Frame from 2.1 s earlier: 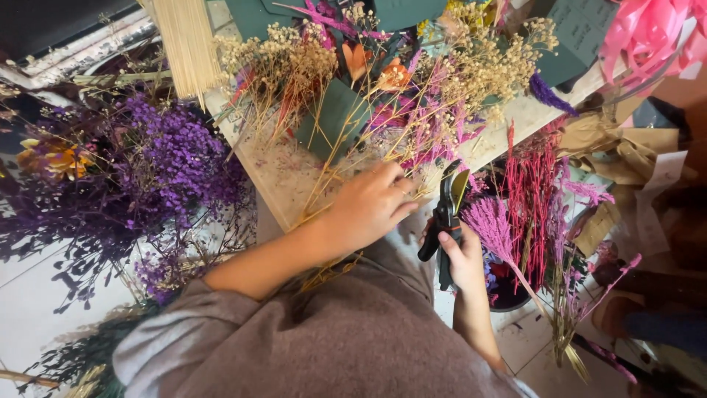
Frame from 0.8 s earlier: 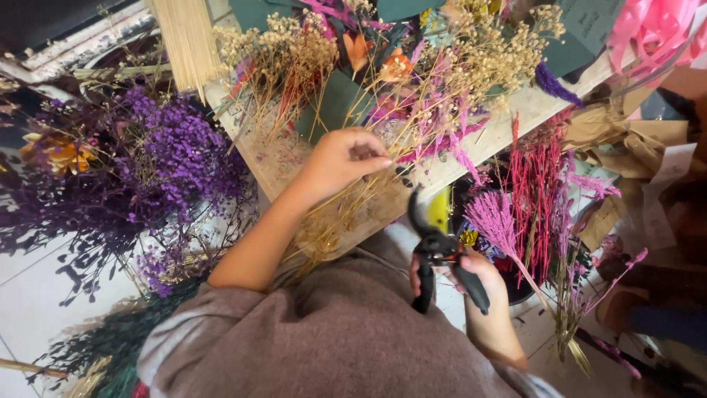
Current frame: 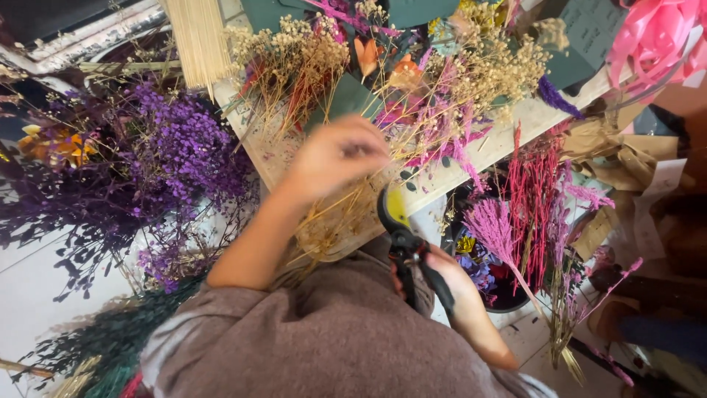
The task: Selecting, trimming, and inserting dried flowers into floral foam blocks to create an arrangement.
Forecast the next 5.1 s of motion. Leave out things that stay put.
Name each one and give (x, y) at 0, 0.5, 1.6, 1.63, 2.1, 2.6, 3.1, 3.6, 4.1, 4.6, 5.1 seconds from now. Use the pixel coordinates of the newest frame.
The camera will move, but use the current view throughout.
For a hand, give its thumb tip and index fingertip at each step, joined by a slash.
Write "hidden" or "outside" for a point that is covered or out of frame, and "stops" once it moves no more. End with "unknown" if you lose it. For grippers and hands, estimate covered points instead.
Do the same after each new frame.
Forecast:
black pruning shears with yellow blade: (407, 243) (462, 247) (431, 196) (432, 196) (436, 185) (455, 170) (478, 148) (496, 139) (542, 172) (518, 143) (529, 123)
branch of cream dried baby's breath: (458, 108) (458, 108) (473, 89) (473, 88) (483, 85) (506, 78) (504, 78) (504, 63) (471, 39) (516, 71) (510, 58)
left hand: (386, 167)/(384, 161) (328, 103)/(308, 73) (430, 136)/(429, 130) (430, 135)/(429, 130) (429, 137)/(432, 127) (424, 132)/(428, 129) (441, 145)/(439, 141) (411, 141)/(414, 144) (397, 117)/(402, 127) (411, 148)/(417, 153) (407, 138)/(415, 140)
right hand: (424, 252)/(406, 235) (483, 269)/(438, 261) (442, 202)/(424, 202) (444, 201)/(424, 200) (450, 188)/(418, 187) (475, 171)/(432, 176) (494, 139)/(461, 143) (517, 134)/(478, 132) (561, 188)/(494, 162) (551, 168)/(472, 132) (557, 148)/(518, 111)

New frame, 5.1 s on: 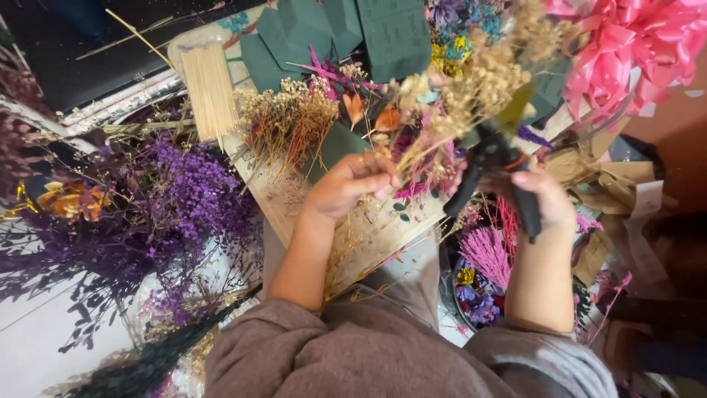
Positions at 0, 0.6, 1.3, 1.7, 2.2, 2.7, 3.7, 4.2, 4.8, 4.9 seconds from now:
black pruning shears with yellow blade: (494, 155) (613, 177) (437, 210) (433, 210) (432, 214) (442, 201) (508, 247) (498, 252) (495, 180) (505, 168)
branch of cream dried baby's breath: (458, 105) (435, 98) (436, 97) (433, 98) (429, 100) (436, 133) (436, 133) (461, 131) (448, 137) (440, 139)
left hand: (386, 175)/(393, 176) (369, 179)/(381, 171) (381, 168)/(405, 163) (385, 166)/(400, 150) (426, 166)/(416, 147) (333, 137)/(333, 130) (447, 264)/(447, 252) (411, 184)/(412, 180) (404, 201)/(407, 197) (394, 194)/(401, 191)
right hand: (519, 174)/(484, 146) (625, 224)/(576, 146) (428, 238)/(457, 205) (426, 229)/(457, 209) (417, 228)/(454, 208) (429, 230)/(462, 205) (491, 260)/(495, 256) (482, 259)/(483, 257) (465, 196)/(482, 179) (486, 183)/(502, 168)

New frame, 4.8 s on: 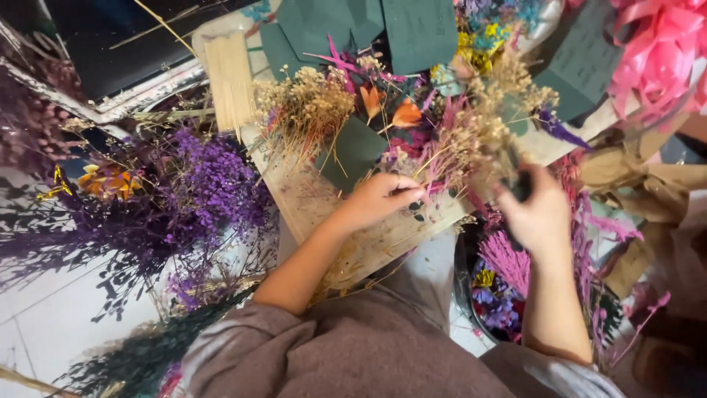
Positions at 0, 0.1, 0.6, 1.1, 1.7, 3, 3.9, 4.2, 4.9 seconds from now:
black pruning shears with yellow blade: (519, 182) (531, 170) (440, 257) (421, 250) (419, 249) (480, 270) (410, 260) (439, 243) (466, 266)
branch of cream dried baby's breath: (470, 138) (463, 138) (476, 122) (472, 127) (476, 148) (471, 170) (470, 168) (477, 166) (478, 169)
left hand: (421, 199)/(424, 194) (411, 191)/(418, 188) (420, 180)/(432, 167) (423, 186)/(433, 177) (411, 165)/(423, 154) (376, 237)/(373, 235) (377, 233)/(383, 234) (354, 219)/(365, 217) (367, 192)/(375, 190)
right hand: (486, 197)/(506, 180) (509, 185)/(529, 170) (462, 272)/(421, 267) (450, 256)/(409, 274) (445, 250)/(403, 264) (505, 299)/(458, 279) (413, 279)/(398, 265) (461, 254)/(417, 245) (497, 302)/(449, 275)

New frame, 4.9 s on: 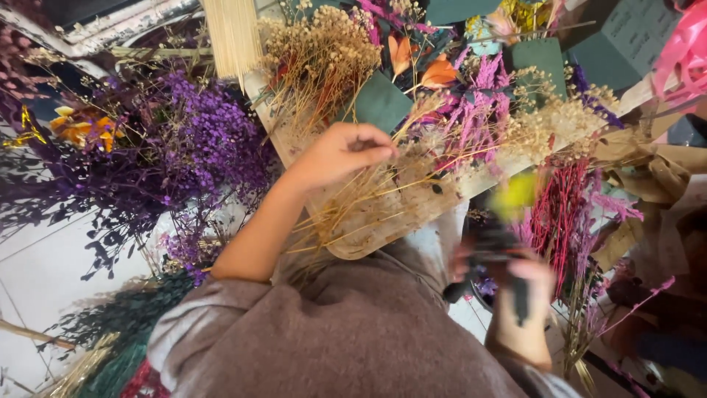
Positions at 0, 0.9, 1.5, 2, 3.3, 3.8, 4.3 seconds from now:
black pruning shears with yellow blade: (494, 245) (404, 234) (530, 257) (540, 266) (415, 244) (428, 238) (463, 248)
branch of cream dried baby's breath: (519, 138) (519, 138) (519, 138) (525, 141) (519, 136) (536, 133) (536, 133)
left hand: (388, 154)/(396, 152) (395, 136)/(400, 132) (381, 132)/(369, 114) (409, 200)/(415, 184) (417, 193)/(418, 189) (401, 155)/(402, 151) (418, 152)/(407, 125)
right hand: (525, 287)/(472, 253) (429, 235)/(397, 252) (523, 272)/(527, 266) (561, 292)/(535, 241) (443, 243)/(410, 264) (452, 245)/(411, 248) (489, 259)/(439, 257)

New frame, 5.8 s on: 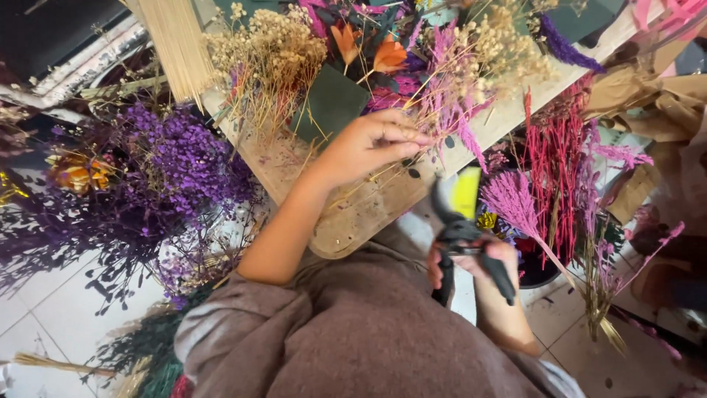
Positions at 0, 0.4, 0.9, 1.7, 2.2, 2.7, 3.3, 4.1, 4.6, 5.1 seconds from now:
black pruning shears with yellow blade: (461, 235) (421, 221) (417, 222) (453, 226) (492, 229) (486, 222) (485, 178) (465, 205) (457, 199) (452, 198)
branch of cream dried baby's breath: (481, 77) (481, 80) (475, 79) (494, 116) (502, 83) (530, 79) (568, 38) (569, 26) (579, 25) (537, 55)
left hand: (417, 154)/(426, 145) (420, 157)/(429, 147) (416, 156)/(426, 146) (378, 154)/(374, 134) (431, 164)/(430, 145) (447, 170)/(455, 156) (474, 161)/(489, 156) (475, 109)/(481, 115) (476, 113)/(485, 114) (466, 101)/(471, 99)
right hand: (495, 249)/(436, 245) (449, 228)/(411, 226) (441, 228)/(408, 241) (477, 234)/(434, 241) (516, 245)/(471, 230) (512, 240)/(463, 231) (481, 202)/(474, 174) (496, 219)/(446, 213) (491, 208)/(441, 221) (483, 207)/(440, 223)

